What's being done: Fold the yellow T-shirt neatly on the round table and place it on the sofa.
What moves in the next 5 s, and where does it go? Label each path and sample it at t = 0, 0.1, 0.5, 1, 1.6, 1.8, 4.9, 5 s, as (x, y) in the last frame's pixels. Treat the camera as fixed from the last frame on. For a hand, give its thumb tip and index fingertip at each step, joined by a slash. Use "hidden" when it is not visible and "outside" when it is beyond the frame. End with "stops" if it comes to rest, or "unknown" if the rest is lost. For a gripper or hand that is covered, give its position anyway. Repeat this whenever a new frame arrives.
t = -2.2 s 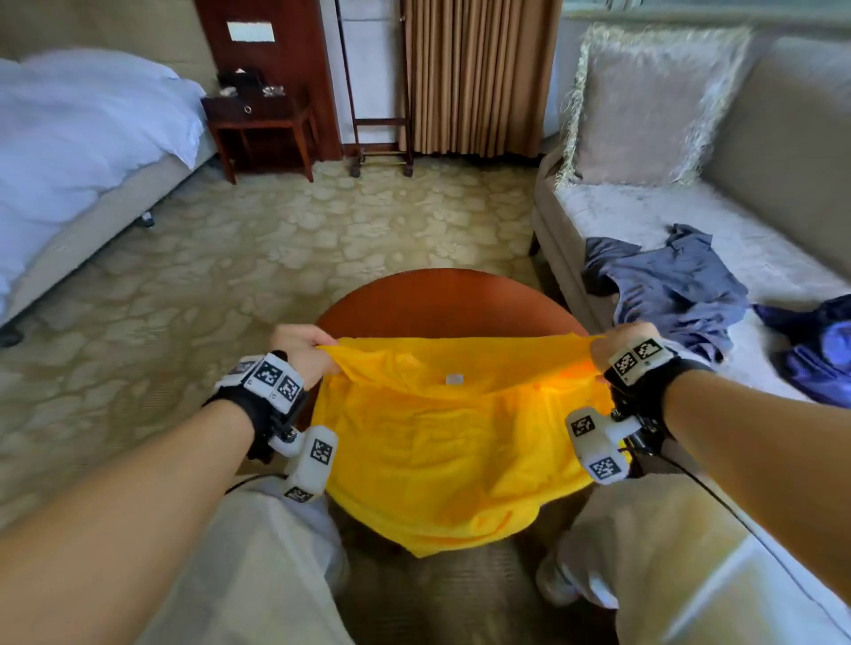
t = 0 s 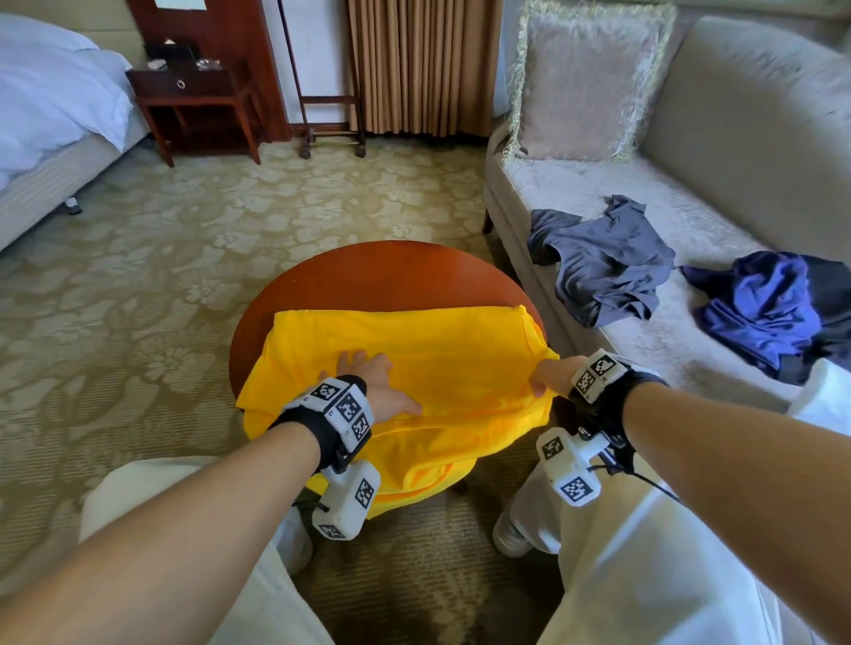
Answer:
yellow T-shirt: (406, 392) (408, 393) (408, 393) (382, 359) (368, 331) (367, 322) (387, 374) (392, 377)
left hand: (419, 407)/(387, 368) (424, 403)/(397, 363) (369, 351)/(330, 327) (377, 304)/(343, 292) (412, 398)/(418, 384) (415, 385)/(425, 375) (411, 346)/(413, 341) (413, 341)/(414, 340)

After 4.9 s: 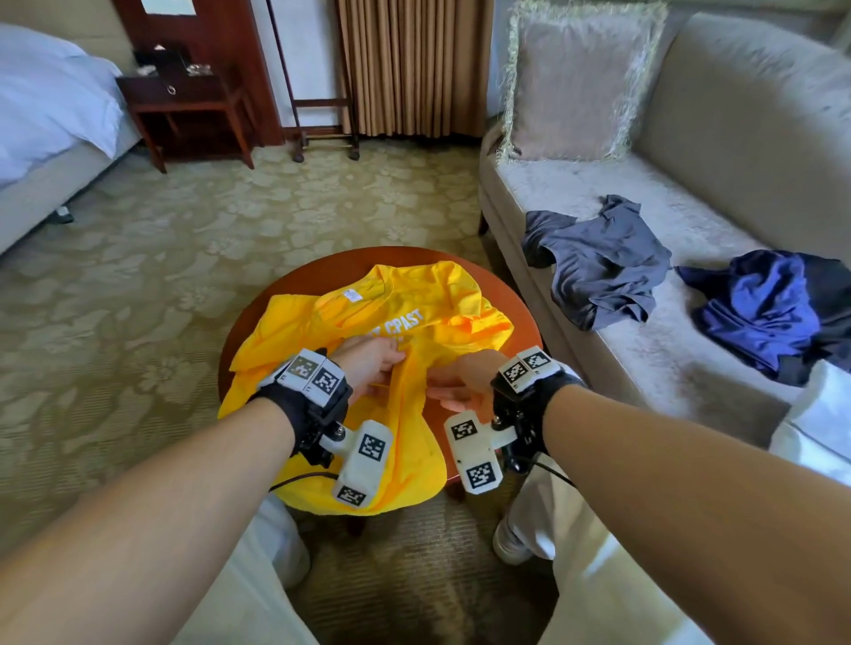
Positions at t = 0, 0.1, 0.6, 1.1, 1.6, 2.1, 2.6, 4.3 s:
yellow T-shirt: (379, 386) (384, 388) (400, 402) (397, 405) (381, 386) (394, 369) (388, 390) (391, 393)
left hand: (403, 356)/(405, 352) (405, 351)/(406, 350) (426, 340)/(423, 360) (327, 346)/(294, 314) (316, 288)/(306, 284) (301, 205)/(280, 208) (334, 365)/(321, 318) (342, 326)/(310, 292)
right hand: (440, 377)/(432, 381) (441, 369)/(447, 379) (521, 412)/(526, 422) (492, 331)/(527, 317) (473, 293)/(483, 299) (516, 263)/(534, 268) (387, 347)/(428, 300) (489, 289)/(519, 276)

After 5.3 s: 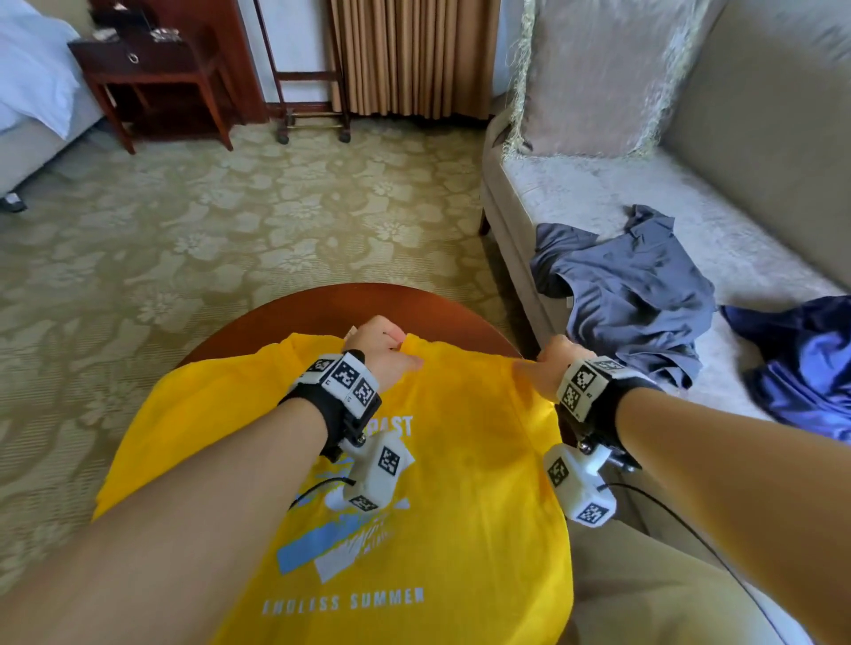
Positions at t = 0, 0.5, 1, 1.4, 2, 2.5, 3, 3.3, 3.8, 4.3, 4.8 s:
yellow T-shirt: (386, 512) (407, 500) (420, 518) (419, 558) (346, 532) (283, 554) (273, 557) (265, 557) (332, 541) (353, 510) (362, 500)
left hand: (422, 357)/(406, 340) (426, 400)/(423, 354) (466, 409)/(458, 394) (476, 404)/(469, 389) (191, 418)/(169, 429) (109, 488)/(130, 490) (73, 458)/(63, 449) (120, 447)/(111, 431) (209, 437)/(201, 446) (207, 407)/(165, 375) (212, 389)/(213, 376)
right hand: (513, 358)/(549, 360) (544, 395)/(545, 408) (568, 390)/(578, 387) (546, 398)/(534, 382) (374, 444)/(379, 429) (219, 511)/(273, 424) (224, 507)/(276, 415) (240, 467)/(289, 394) (451, 384)/(487, 365) (467, 378)/(470, 351) (476, 370)/(486, 358)

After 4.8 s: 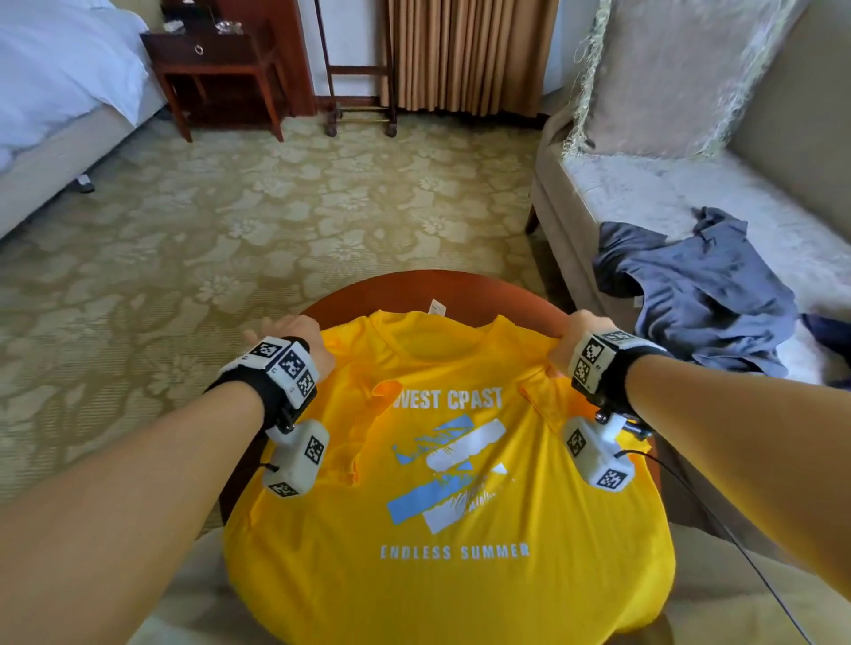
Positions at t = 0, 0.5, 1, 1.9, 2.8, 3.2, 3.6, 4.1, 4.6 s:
yellow T-shirt: (449, 479) (446, 469) (446, 420) (451, 549) (448, 531) (447, 524) (442, 502) (444, 527) (448, 549)
left hand: (310, 362)/(307, 351) (317, 343)/(320, 334) (303, 273)/(320, 273) (358, 445)/(375, 444) (296, 374)/(264, 394) (285, 374)/(274, 365) (296, 353)/(277, 351) (293, 460)/(223, 444) (390, 490)/(367, 470)
right hand: (564, 360)/(572, 349) (541, 342)/(532, 329) (561, 272)/(556, 258) (536, 445)/(538, 444) (619, 388)/(638, 389) (608, 400)/(618, 389) (598, 372)/(619, 367) (593, 497)/(598, 491) (483, 502)/(526, 451)

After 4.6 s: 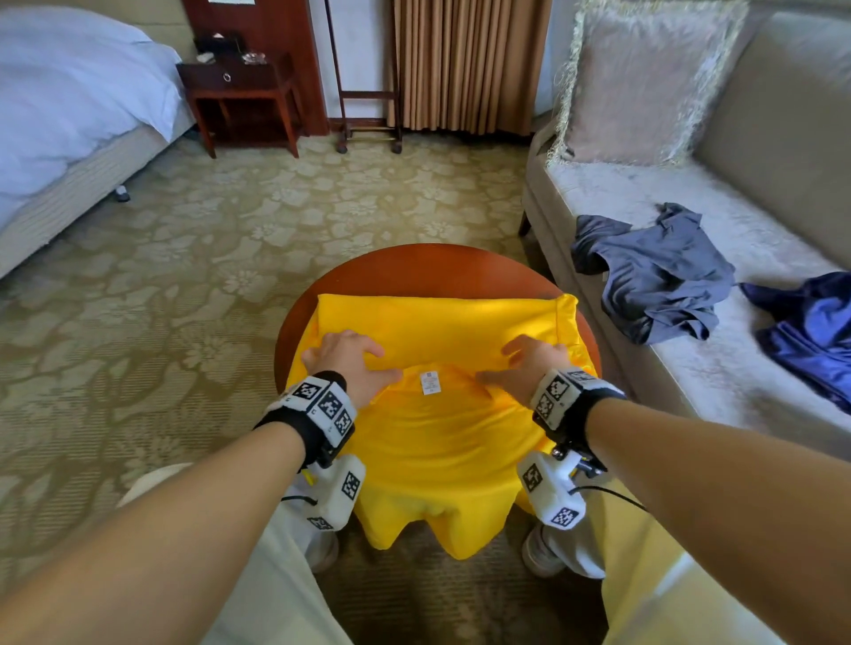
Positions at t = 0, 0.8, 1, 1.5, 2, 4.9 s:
yellow T-shirt: (443, 412) (444, 413) (442, 418) (445, 442) (447, 425) (446, 351)
left hand: (402, 369)/(386, 359) (318, 406)/(306, 406) (335, 430)/(312, 441) (307, 507)/(293, 499) (290, 415)/(290, 423) (306, 261)/(301, 286)
right hand: (467, 373)/(501, 353) (586, 430)/(596, 435) (579, 478)/(578, 480) (601, 478)/(613, 483) (607, 420)/(617, 428) (605, 306)/(610, 308)

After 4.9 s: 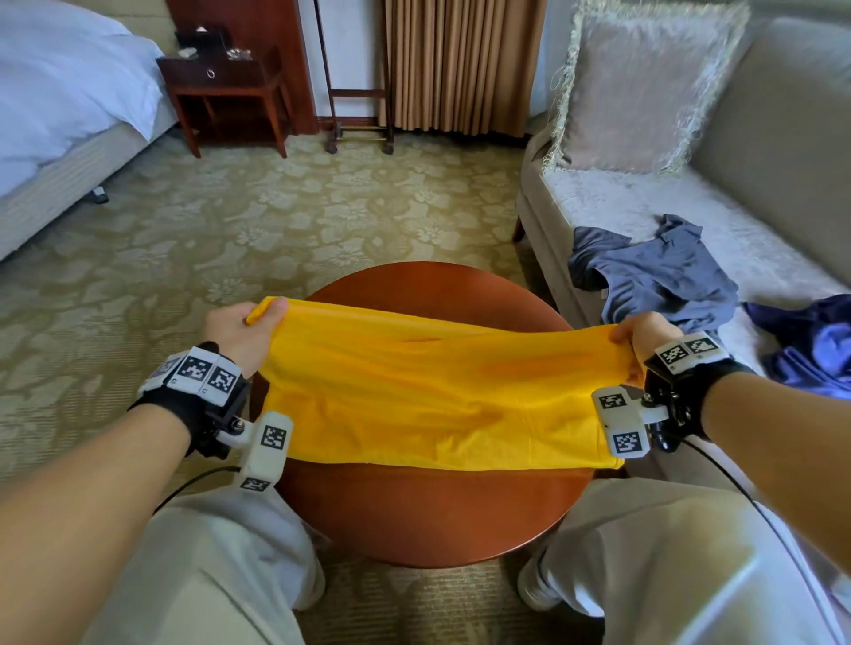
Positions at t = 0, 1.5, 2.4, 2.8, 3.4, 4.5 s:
yellow T-shirt: (439, 392) (441, 400) (396, 402) (421, 416) (451, 437) (456, 443)
left hand: (282, 295)/(277, 322) (334, 375)/(308, 363) (335, 442)/(307, 413) (367, 479)/(320, 466) (414, 518)/(349, 485) (376, 425)/(370, 390)
right hand: (612, 341)/(617, 342) (567, 365)/(601, 365) (425, 407)/(472, 360) (484, 401)/(511, 343) (508, 503)/(521, 493) (573, 421)/(555, 395)

